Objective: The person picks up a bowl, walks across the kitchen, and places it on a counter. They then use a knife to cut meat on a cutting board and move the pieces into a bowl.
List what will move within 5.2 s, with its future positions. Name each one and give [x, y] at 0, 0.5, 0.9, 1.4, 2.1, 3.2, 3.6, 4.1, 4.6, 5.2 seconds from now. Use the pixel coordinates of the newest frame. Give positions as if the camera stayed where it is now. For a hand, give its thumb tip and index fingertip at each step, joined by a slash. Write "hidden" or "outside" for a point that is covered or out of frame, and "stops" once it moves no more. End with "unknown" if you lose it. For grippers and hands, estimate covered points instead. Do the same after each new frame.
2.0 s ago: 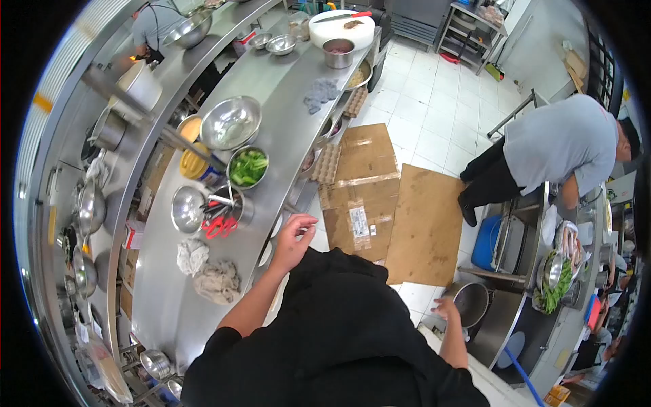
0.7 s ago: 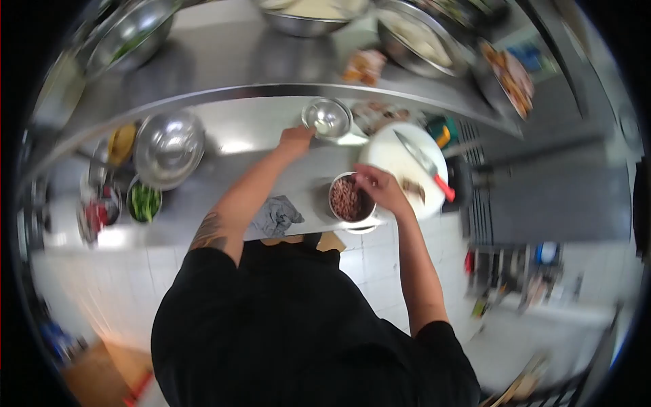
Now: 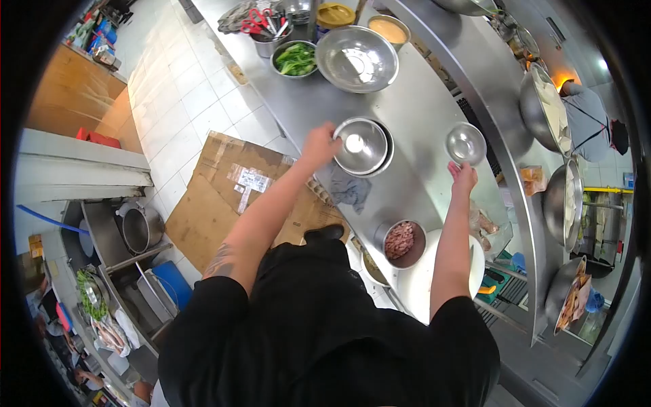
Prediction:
medium steel mixing bowl: [365, 148] [205, 205] [205, 240] [270, 221] [301, 226] [296, 185] [256, 134] [212, 76] outside outside
smaller steel mixing bowl: [360, 146] [196, 207] [196, 243] [257, 221] [287, 225] hidden hidden hidden hidden hidden
small shallow steel bowl: [466, 143] [287, 201] [335, 195] [338, 206] hidden hidden hidden hidden hidden hidden
left hand: [340, 139]/[334, 134] [187, 215]/[188, 212] [188, 250]/[188, 248] [241, 221]/[240, 218] [272, 222]/[269, 223] [240, 159]/[240, 154] [176, 194]/[178, 196] [147, 148]/[149, 149] [149, 168]/[153, 172] [134, 153]/[135, 158]
right hand: [463, 161]/[462, 161] [299, 211]/[300, 210] [341, 205]/[338, 204] [319, 219]/[313, 219] [317, 227]/[314, 231] [298, 191]/[299, 192] [245, 127]/[248, 125] [191, 47]/[192, 47] outside outside

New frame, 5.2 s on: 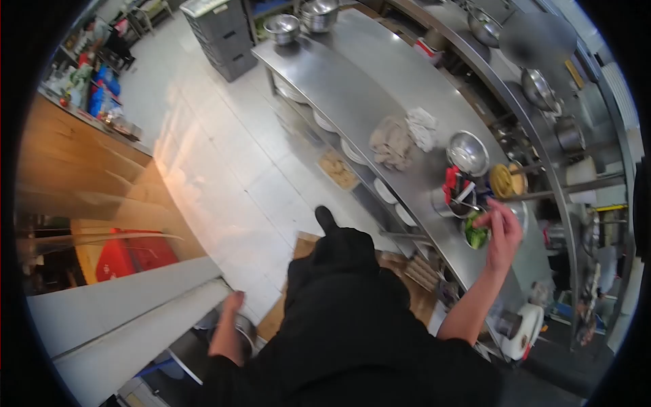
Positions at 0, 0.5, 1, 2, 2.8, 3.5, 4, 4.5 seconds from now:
blue-gray cleaning cloth: [490, 303] [490, 303] [490, 303] [525, 273] [476, 276] [508, 296] stops
red-handled knife: [531, 340] [531, 340] [531, 340] [531, 340] [531, 340] [532, 345] [528, 347] [530, 354]
left hand: [242, 291]/[241, 293] [334, 245]/[336, 240] [406, 315]/[406, 312] [521, 275]/[525, 278] [473, 284]/[475, 284] [522, 342]/[527, 340] [527, 346]/[532, 342] [524, 344]/[527, 343]
right hand: [494, 211]/[489, 201] [455, 340]/[460, 336] [460, 398]/[458, 400] [485, 376]/[481, 377] [515, 361]/[515, 360] [525, 357]/[527, 355] [525, 359]/[526, 358] [527, 366]/[528, 366]

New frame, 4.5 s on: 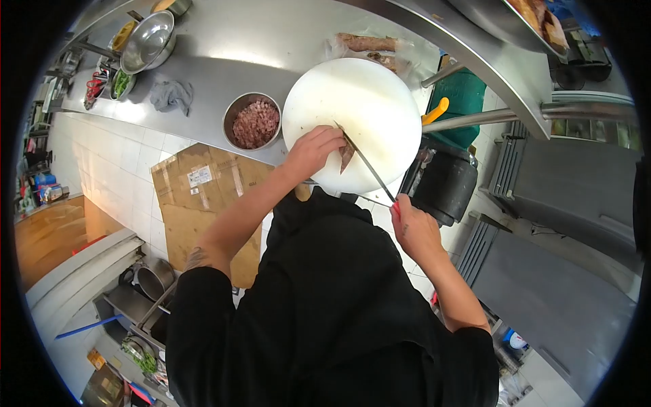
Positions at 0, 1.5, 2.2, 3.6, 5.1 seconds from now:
red-handled knife: [370, 168] [374, 170] [359, 158] [369, 168] [365, 161]
right hand: [392, 209]/[401, 208] [397, 207]/[409, 205] [380, 195]/[393, 193] [394, 205]/[406, 203] [388, 199]/[397, 194]

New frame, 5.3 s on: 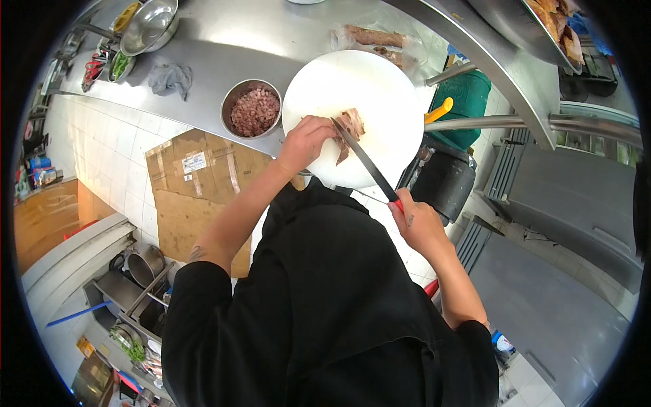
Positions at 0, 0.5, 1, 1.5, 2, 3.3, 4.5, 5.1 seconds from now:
red-handled knife: [369, 166] [366, 165] [353, 149] [357, 137] [397, 150] [369, 134] [360, 138] [359, 139]
left hand: [325, 136]/[332, 134] [323, 136]/[330, 133] [324, 135]/[330, 134] [328, 136]/[332, 133] [357, 155]/[358, 118] [320, 136]/[343, 135] [325, 137]/[346, 135] [328, 133]/[343, 131]
right hand: [392, 205]/[401, 201] [386, 204]/[396, 202] [374, 185]/[385, 182] [368, 176]/[379, 174] [394, 187]/[401, 182] [385, 169]/[393, 167] [375, 172]/[384, 171] [375, 174]/[383, 172]

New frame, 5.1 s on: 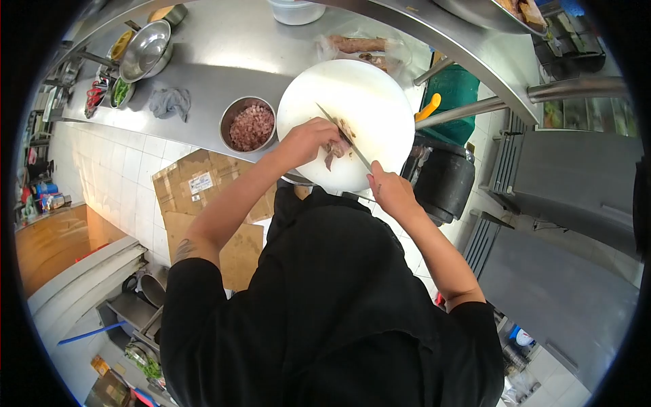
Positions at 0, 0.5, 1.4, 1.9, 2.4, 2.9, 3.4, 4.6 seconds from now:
red-handled knife: [351, 143] [350, 143] [351, 143] [346, 144] [354, 156] [350, 151] [342, 144] [349, 154]
right hand: [370, 176]/[378, 173] [368, 178]/[375, 175] [370, 178]/[380, 175] [364, 176]/[372, 173] [376, 190]/[384, 187] [372, 185]/[381, 183] [360, 175]/[370, 173] [370, 189]/[381, 185]

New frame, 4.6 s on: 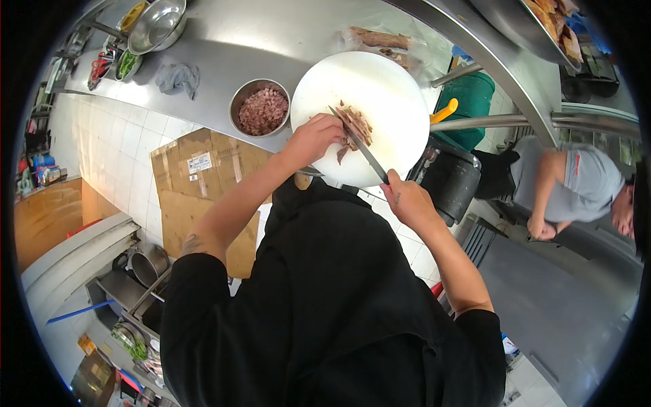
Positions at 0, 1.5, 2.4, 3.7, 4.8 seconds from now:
red-handled knife: [364, 150] [357, 146] [362, 137] [349, 141] [355, 145]
right hand: [382, 187]/[393, 184] [375, 180]/[382, 176] [375, 174]/[384, 171] [367, 175]/[377, 172] [372, 177]/[382, 176]

